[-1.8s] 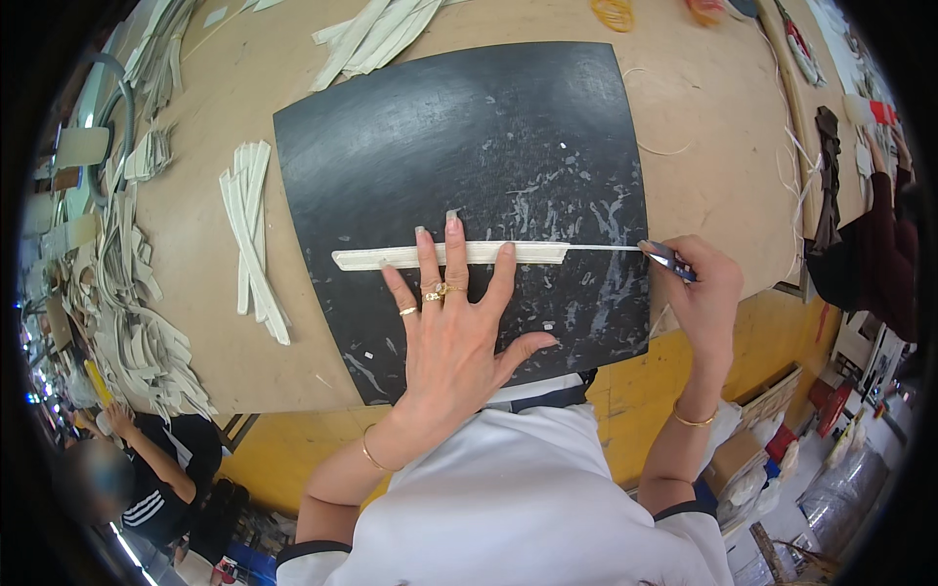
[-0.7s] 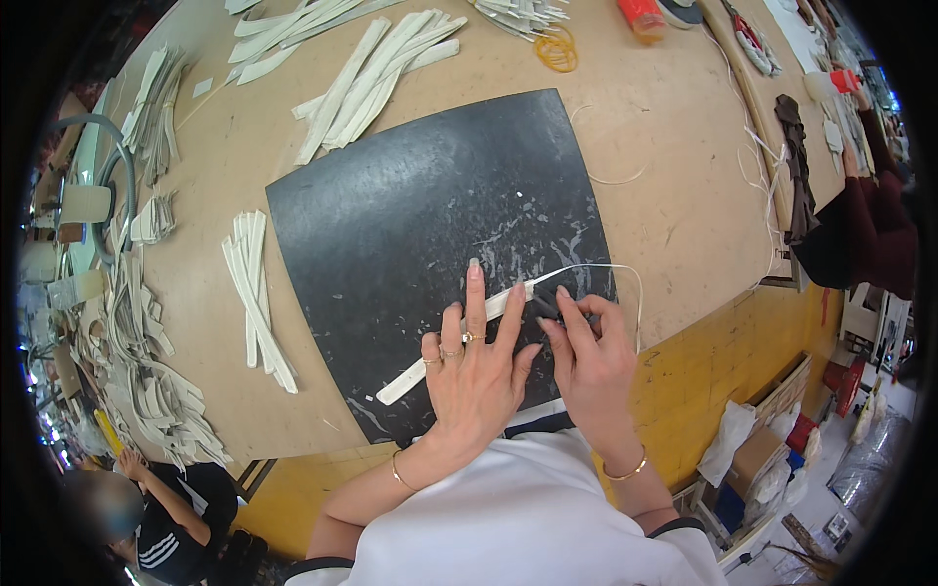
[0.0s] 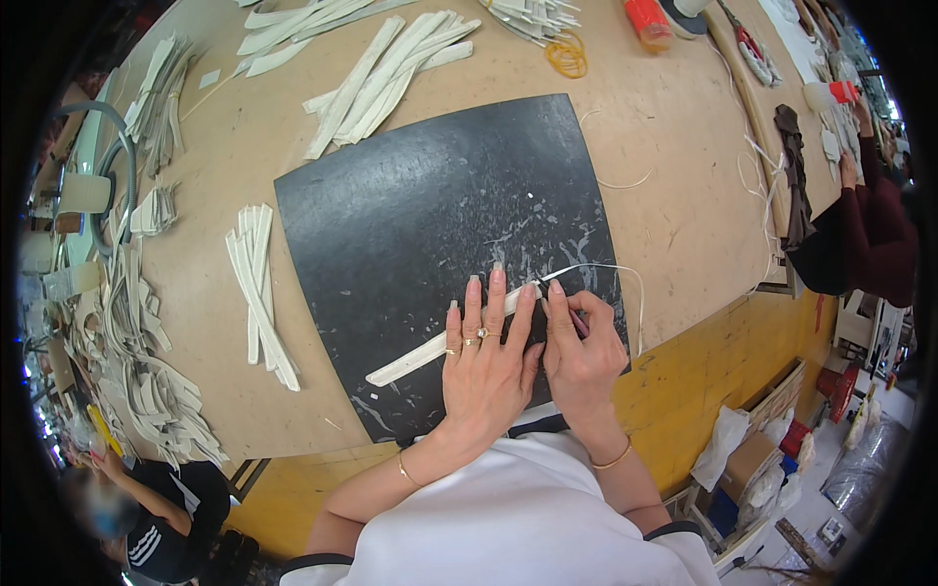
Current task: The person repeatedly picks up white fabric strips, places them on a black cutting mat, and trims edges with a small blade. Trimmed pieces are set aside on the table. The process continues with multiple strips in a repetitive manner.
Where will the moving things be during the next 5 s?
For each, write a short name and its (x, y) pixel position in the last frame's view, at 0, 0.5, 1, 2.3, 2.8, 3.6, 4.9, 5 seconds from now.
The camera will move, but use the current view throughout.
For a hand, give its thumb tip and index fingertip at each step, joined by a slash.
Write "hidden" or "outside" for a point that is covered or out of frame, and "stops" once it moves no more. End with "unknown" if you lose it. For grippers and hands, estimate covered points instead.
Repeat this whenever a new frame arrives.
white fabric strip: (453, 338) (454, 338) (444, 335) (460, 299) (276, 272) (262, 282) stops
white fabric strip: hidden hidden hidden hidden hidden (403, 75) (469, 292) (479, 301)
blue-handled thread snips: (564, 309) (536, 314) (597, 248) (648, 194) (656, 205) (474, 86) (624, 245) (647, 248)
thin white tape: (598, 265) (598, 265) hidden hidden hidden hidden (597, 235) (612, 228)
left hand: (531, 348)/(527, 289) (521, 369)/(497, 309) (514, 364)/(477, 302) (471, 310)/(454, 291) (274, 279)/(262, 273) (387, 89)/(380, 87) (452, 339)/(433, 276) (465, 351)/(444, 288)
right hand: (554, 317)/(552, 285) (536, 324)/(533, 292) (595, 254)/(597, 224) (647, 196)/(653, 194) (654, 205)/(655, 198) (463, 90)/(464, 63) (607, 250)/(609, 246) (624, 252)/(626, 249)

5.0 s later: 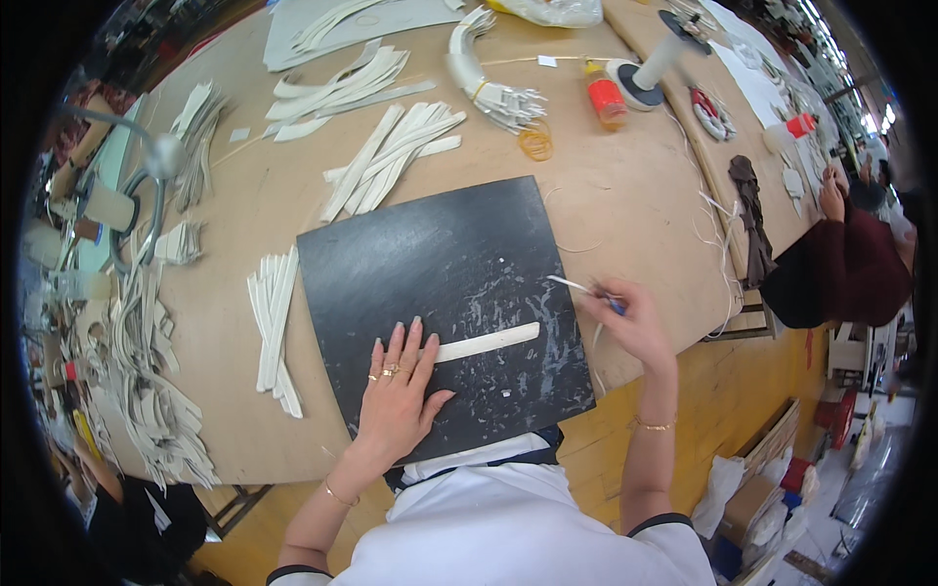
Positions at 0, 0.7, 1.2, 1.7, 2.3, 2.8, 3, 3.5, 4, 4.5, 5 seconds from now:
blue-handled thread snips: (607, 300) (529, 403) (488, 417) (460, 382) (451, 355) (451, 359) (455, 353) (452, 353) (443, 357) (427, 356) (501, 340)
thin white tape: (572, 284) (469, 392) (455, 413) (418, 384) (422, 363) (424, 363) (422, 361) (422, 361) (422, 360) (410, 364) (444, 357)
left hand: (449, 393)/(432, 338) (447, 410)/(458, 389) (443, 415)/(444, 404) (371, 403)/(370, 397) (422, 397)/(413, 368) (423, 398)/(404, 366) (422, 396)/(403, 365) (416, 398)/(402, 366) (427, 405)/(416, 372) (444, 419)/(411, 375) (430, 413)/(400, 369)
right hand: (585, 305)/(589, 303) (487, 413)/(482, 394) (451, 440)/(451, 413) (437, 393)/(439, 386) (436, 362)/(443, 356) (442, 366)/(445, 357) (438, 360)/(451, 358) (436, 357)/(456, 361) (433, 362)/(449, 361) (417, 359)/(434, 360) (482, 348)/(506, 350)

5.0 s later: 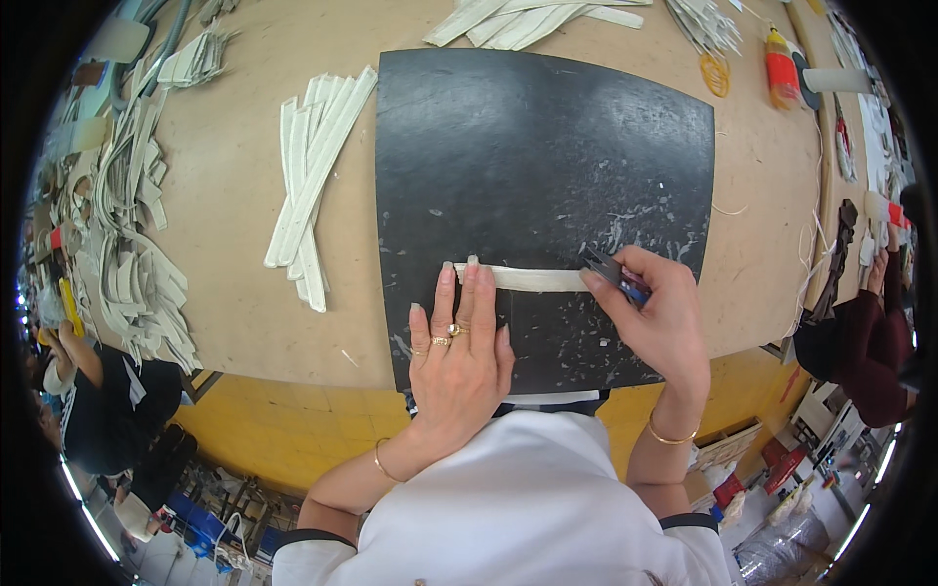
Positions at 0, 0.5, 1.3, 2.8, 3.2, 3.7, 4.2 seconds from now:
white fabric strip: (557, 280) (554, 284) (558, 277) (536, 269) (536, 269) (533, 271) (488, 268)
blue-handled thread snips: (616, 277) (632, 304) (632, 327) (593, 296) (627, 273) (618, 267) (561, 278)
thin white tape: (538, 271) (546, 284) (545, 296) (534, 263) (548, 260) (555, 261) (520, 265)
left hand: (494, 333)/(477, 272) (482, 340)/(519, 288) (519, 339)/(517, 282) (518, 338)/(506, 268) (523, 337)/(506, 263) (556, 329)/(544, 268) (519, 338)/(509, 267)
right hand: (591, 277)/(616, 289) (600, 313)/(611, 302) (602, 320)/(613, 313) (579, 296)/(587, 285) (603, 265)/(613, 268) (597, 263)/(612, 267) (551, 284)/(561, 273)

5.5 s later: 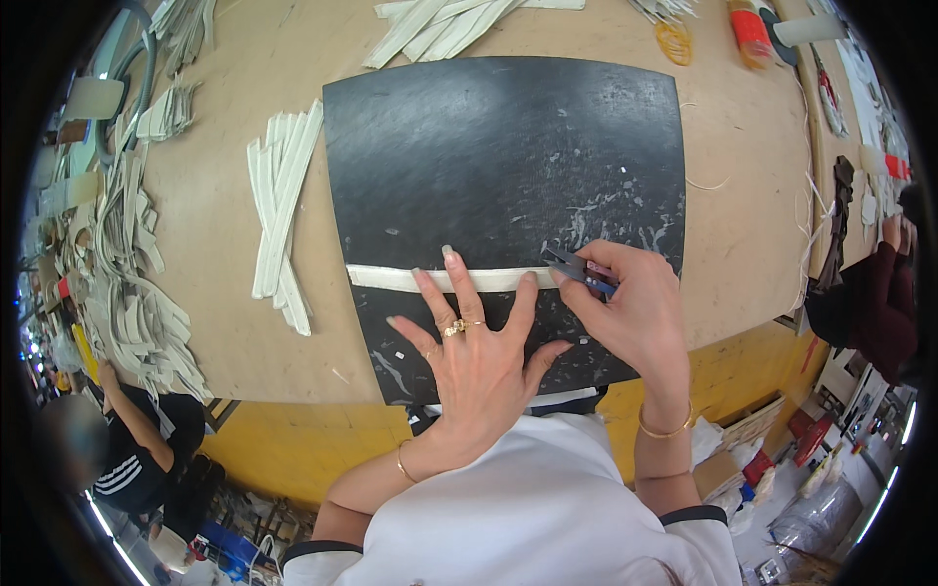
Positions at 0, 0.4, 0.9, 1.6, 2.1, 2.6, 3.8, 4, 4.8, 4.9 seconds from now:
white fabric strip: (462, 280) (462, 279) (461, 279) (488, 293) (501, 288) (503, 288) (543, 273) (548, 275) (540, 273) (538, 274)
blue-handled thread snips: (582, 271) (603, 274) (618, 275) (613, 254) (614, 262) (579, 292) (681, 226) (530, 200) stops
thin white tape: (510, 271) (527, 268) (535, 268) (580, 233) (580, 232) (575, 236) (569, 203) (541, 200) (486, 208) (485, 210)
left hand: (555, 344)/(523, 277) (563, 344)/(538, 273) (564, 337)/(561, 277) (514, 279)/(556, 235) (512, 276)/(558, 233) (514, 278)/(558, 232) (467, 267)/(449, 216) (448, 264)/(454, 212) (435, 270)/(461, 216) (434, 271)/(461, 218)
right hand: (564, 275)/(583, 276) (580, 272)/(600, 275) (597, 273)/(613, 278) (601, 255)/(604, 233) (598, 262)/(596, 235) (587, 293)/(580, 250) (660, 223)/(679, 187) (516, 208)/(528, 183) (488, 193)/(528, 222) (488, 198)/(524, 227)

